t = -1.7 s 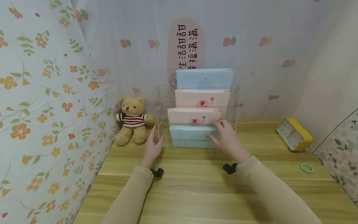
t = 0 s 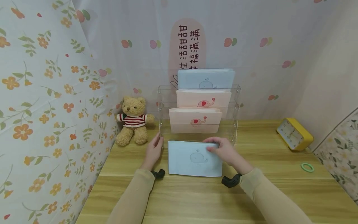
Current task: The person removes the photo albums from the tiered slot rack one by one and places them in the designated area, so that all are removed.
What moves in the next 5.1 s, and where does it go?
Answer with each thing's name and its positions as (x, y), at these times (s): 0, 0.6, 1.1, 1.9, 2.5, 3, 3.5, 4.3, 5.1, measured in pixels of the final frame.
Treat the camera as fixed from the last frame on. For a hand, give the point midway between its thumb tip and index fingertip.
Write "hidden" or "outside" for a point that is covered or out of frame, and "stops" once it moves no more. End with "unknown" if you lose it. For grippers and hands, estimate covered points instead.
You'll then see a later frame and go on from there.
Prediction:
pink elephant photo album: (195, 120) (195, 120) (195, 120) (195, 120) (195, 120) (194, 121) (194, 121) (202, 107) (257, 126)
right hand: (207, 146) (205, 155) (207, 154) (210, 150) (218, 114) (206, 113) (206, 116) (222, 103) (283, 134)

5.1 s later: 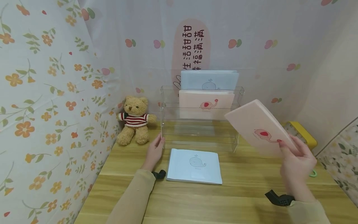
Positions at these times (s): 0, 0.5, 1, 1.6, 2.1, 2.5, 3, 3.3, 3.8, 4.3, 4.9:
pink elephant photo album: (261, 129) (275, 135) (262, 137) (257, 138) (255, 141) (255, 142) (251, 146) stops
right hand: (286, 137) (298, 143) (284, 140) (276, 136) (273, 140) (271, 142) (272, 145) (271, 145) (270, 141) (247, 109) (228, 92)

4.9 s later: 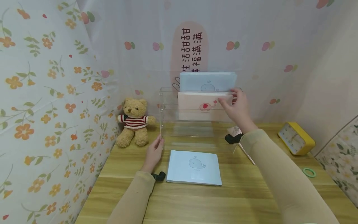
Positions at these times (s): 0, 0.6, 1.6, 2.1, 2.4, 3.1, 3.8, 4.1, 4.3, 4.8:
pink elephant photo album: (205, 106) (204, 106) (203, 101) (200, 102) (198, 130) (199, 177) (200, 193) (199, 199) (198, 205) (198, 207)
right hand: (227, 94) (217, 94) (217, 94) (217, 96) (215, 121) (213, 166) (210, 178) (207, 183) (205, 188) (206, 194)

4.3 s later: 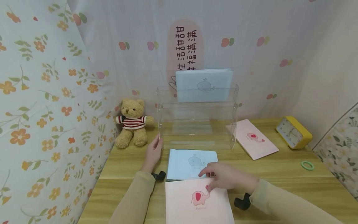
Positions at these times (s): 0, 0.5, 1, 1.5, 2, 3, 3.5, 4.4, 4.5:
right hand: (204, 185) (206, 191) (206, 192) (207, 193) (206, 167) (227, 68) (222, 70) (218, 70) (217, 71)

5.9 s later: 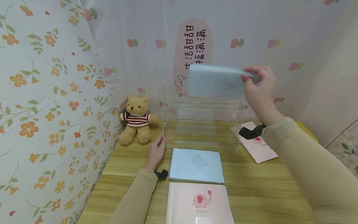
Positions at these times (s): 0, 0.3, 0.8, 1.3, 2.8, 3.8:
blue whale photo album: (219, 82) (223, 117) (237, 157) (249, 170) (264, 185) (262, 185)
right hand: (244, 73) (247, 108) (255, 146) (265, 158) (270, 168) (267, 171)

